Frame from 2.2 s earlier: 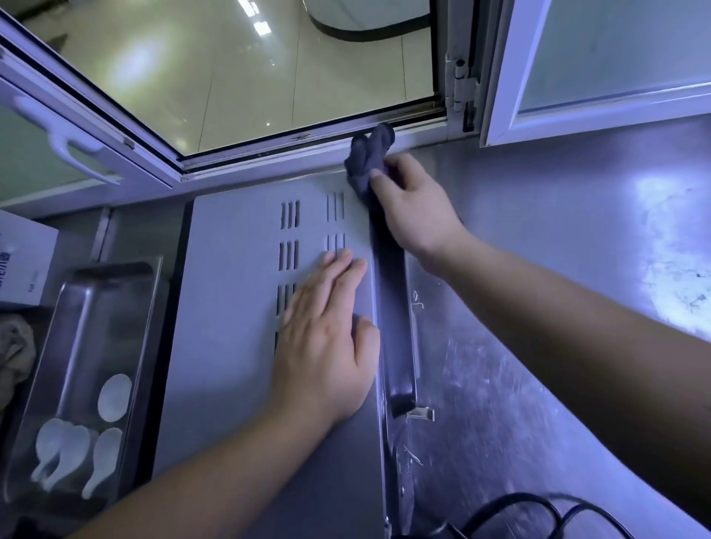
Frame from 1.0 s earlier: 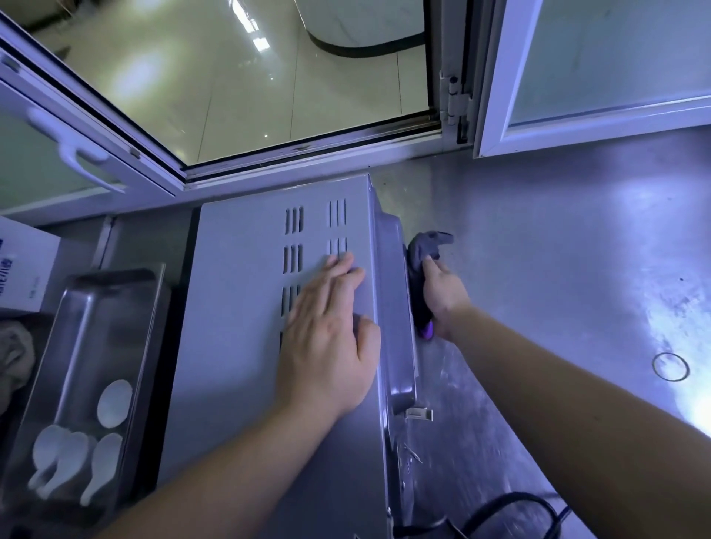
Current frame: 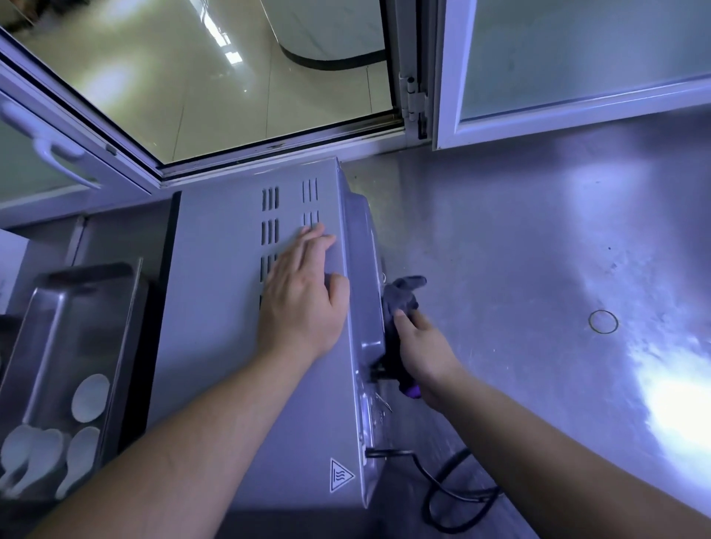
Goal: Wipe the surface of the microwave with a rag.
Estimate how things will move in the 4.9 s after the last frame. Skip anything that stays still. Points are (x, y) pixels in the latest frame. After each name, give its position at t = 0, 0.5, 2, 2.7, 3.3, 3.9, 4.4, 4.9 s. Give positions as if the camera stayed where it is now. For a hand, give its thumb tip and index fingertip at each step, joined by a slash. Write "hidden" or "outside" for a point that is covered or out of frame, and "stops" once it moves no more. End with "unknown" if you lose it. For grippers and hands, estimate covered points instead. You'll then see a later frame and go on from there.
silver microwave oven: (258, 339) (258, 339) (262, 340) (287, 348) (283, 346) (320, 338) (331, 335) (337, 335)
dark gray and purple rag: (400, 328) (381, 345) (320, 420) (397, 327) (352, 409) (416, 333) (433, 320) (264, 330)
left hand: (326, 274)/(328, 240) (327, 272)/(330, 244) (222, 330)/(221, 281) (267, 367)/(235, 323) (202, 299)/(197, 251) (219, 352)/(194, 309) (234, 358)/(197, 320) (256, 398)/(233, 340)
right hand: (400, 312)/(389, 320) (380, 361)/(386, 334) (297, 441)/(314, 404) (377, 346)/(391, 317) (313, 417)/(341, 384) (392, 363)/(404, 323) (405, 342)/(417, 313) (276, 325)/(284, 330)

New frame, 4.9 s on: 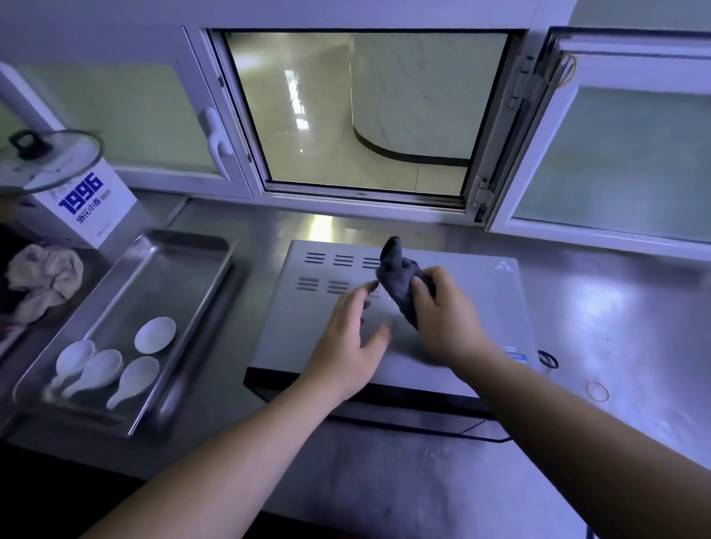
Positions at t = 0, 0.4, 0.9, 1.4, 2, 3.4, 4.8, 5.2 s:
dark gray and purple rag: (404, 282) (287, 287) (207, 305) (233, 323) (293, 311) (259, 322) (270, 296) (241, 377)
left hand: (392, 320)/(378, 285) (289, 272)/(289, 254) (208, 289)/(212, 285) (234, 307)/(238, 308) (288, 294)/(300, 300) (248, 334)/(261, 315) (264, 303)/(274, 278) (235, 390)/(243, 358)
right hand: (417, 279)/(414, 287) (314, 268)/(296, 277) (321, 276)/(331, 255) (312, 271)/(326, 248) stops

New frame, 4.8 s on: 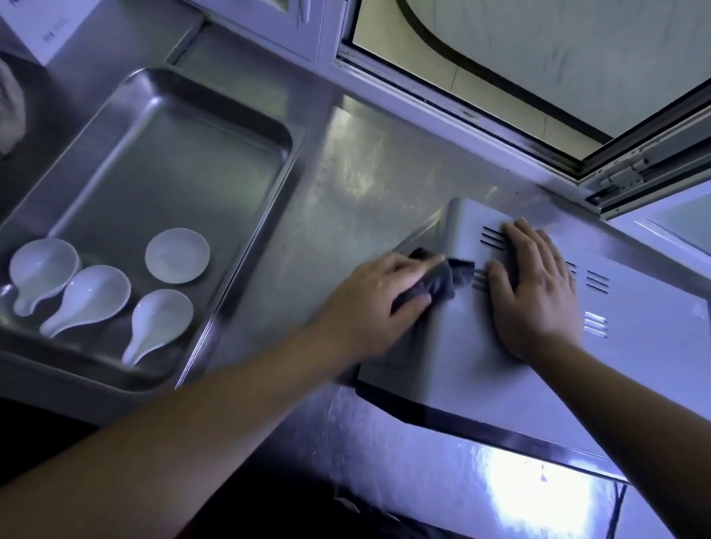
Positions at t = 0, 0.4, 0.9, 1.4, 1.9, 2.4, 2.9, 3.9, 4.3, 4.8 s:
dark gray and purple rag: (431, 284) (400, 410) (352, 396) (358, 409) (396, 392) (354, 388) (401, 342) (397, 287) (418, 340) (418, 282)
left hand: (424, 296)/(436, 256) (388, 426)/(401, 381) (349, 397)/(362, 402) (365, 374)/(368, 392) (386, 404)/(397, 370) (358, 354)/(363, 369) (383, 341)/(394, 364) (387, 280)/(396, 289) (414, 356)/(417, 326) (410, 280)/(416, 259)

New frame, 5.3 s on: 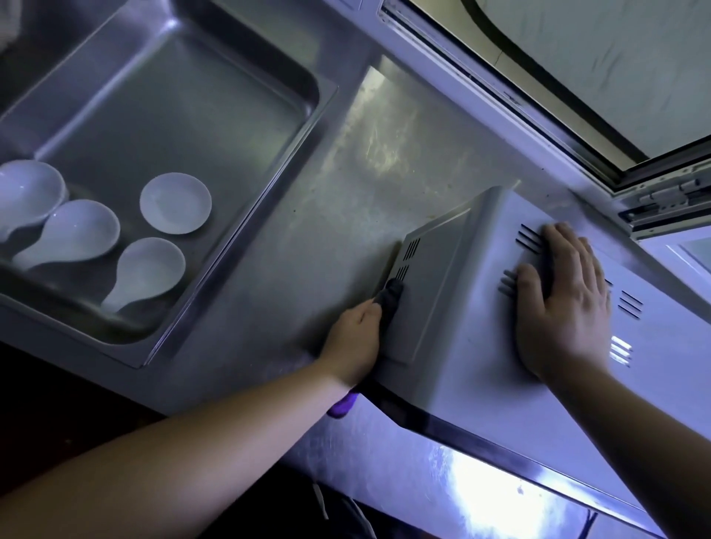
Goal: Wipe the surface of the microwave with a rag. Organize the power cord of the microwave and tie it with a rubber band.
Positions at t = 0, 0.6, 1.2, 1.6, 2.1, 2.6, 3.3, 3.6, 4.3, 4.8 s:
dark gray and purple rag: (378, 328) (461, 224) (398, 251) (412, 255) (459, 298) (369, 359) (349, 408) (366, 382) (584, 507) (672, 513)
left hand: (379, 304)/(391, 311) (455, 215)/(470, 204) (403, 238)/(406, 252) (411, 245)/(421, 239) (437, 309)/(454, 284) (360, 359)/(376, 335) (374, 373)/(386, 376) (397, 363)/(424, 369) outside outside
right hand: (532, 269)/(554, 230) (531, 268)/(555, 229) (532, 270)/(554, 229) (533, 269)/(554, 230) (534, 266)/(555, 227) (539, 268)/(556, 226) (538, 263)/(556, 224) (524, 314)/(517, 297) outside outside

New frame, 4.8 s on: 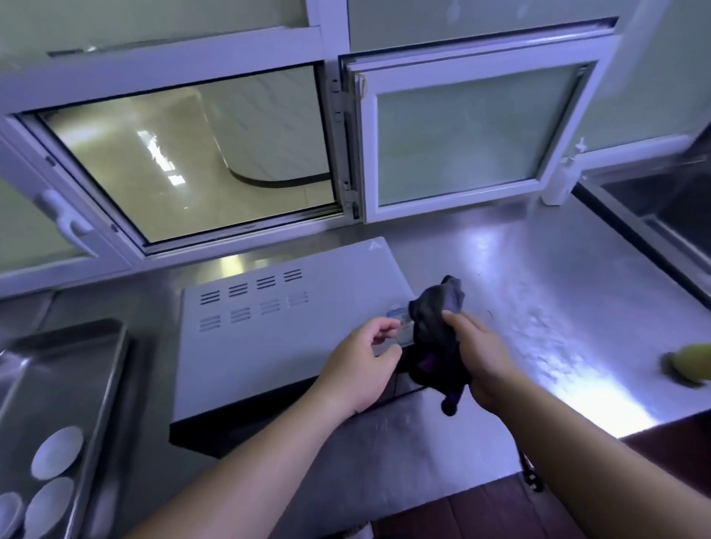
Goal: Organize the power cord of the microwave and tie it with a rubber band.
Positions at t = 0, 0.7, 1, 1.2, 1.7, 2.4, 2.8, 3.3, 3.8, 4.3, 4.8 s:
dark gray and purple rag: (440, 342) (537, 390) (545, 369) (538, 357) (537, 401) stops
black power cord: (527, 465) (527, 465) (527, 465) (527, 465) (494, 306) (485, 305) (501, 302) (495, 264) (487, 267) (488, 249) (501, 228)
left hand: (396, 344)/(403, 327) (437, 358)/(449, 333) (437, 364)/(441, 354) (443, 358)/(438, 355) (436, 359)/(431, 361) (441, 330)/(436, 336) (445, 311)/(442, 318) (435, 295)/(434, 293) (431, 297)/(426, 292) (440, 278)/(446, 279) (489, 234)/(479, 260)
right hand: (445, 314)/(435, 319) (538, 362)/(530, 378) (557, 362)/(556, 360) (558, 362)/(549, 342) (512, 399)/(513, 394) (508, 389)/(507, 389) (512, 377)/(507, 382) (520, 315)/(510, 316) (530, 299)/(518, 297) (530, 282)/(520, 278) (525, 258)/(515, 256)

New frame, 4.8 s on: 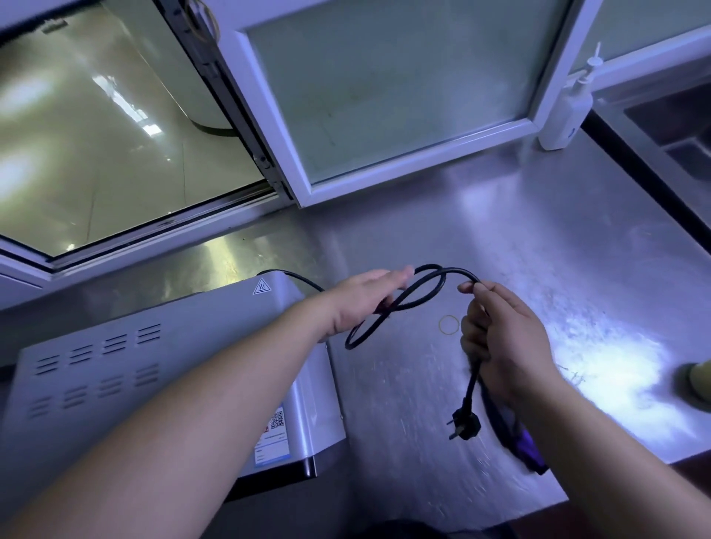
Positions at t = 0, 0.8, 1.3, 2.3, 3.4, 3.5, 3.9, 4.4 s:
black power cord: (405, 298) (382, 283) (386, 290) (401, 307) (407, 305) (407, 304) (408, 298) (408, 293)
thin yellow rubber band: (448, 325) (448, 325) (448, 325) (448, 325) (448, 325) (446, 320) (438, 300) (436, 308)
left hand: (415, 269)/(412, 294) (396, 275)/(379, 293) (405, 282)/(391, 292) (437, 344)/(408, 345) (410, 338)/(390, 342) (409, 337)/(389, 339) (416, 330)/(410, 316) (420, 319)/(405, 325)
right hand: (476, 294)/(460, 293) (444, 286)/(427, 291) (412, 296)/(402, 299) (419, 300)/(418, 308) (470, 326)/(465, 326) (465, 324)/(463, 325) (434, 300)/(432, 304) (424, 307)/(418, 305)

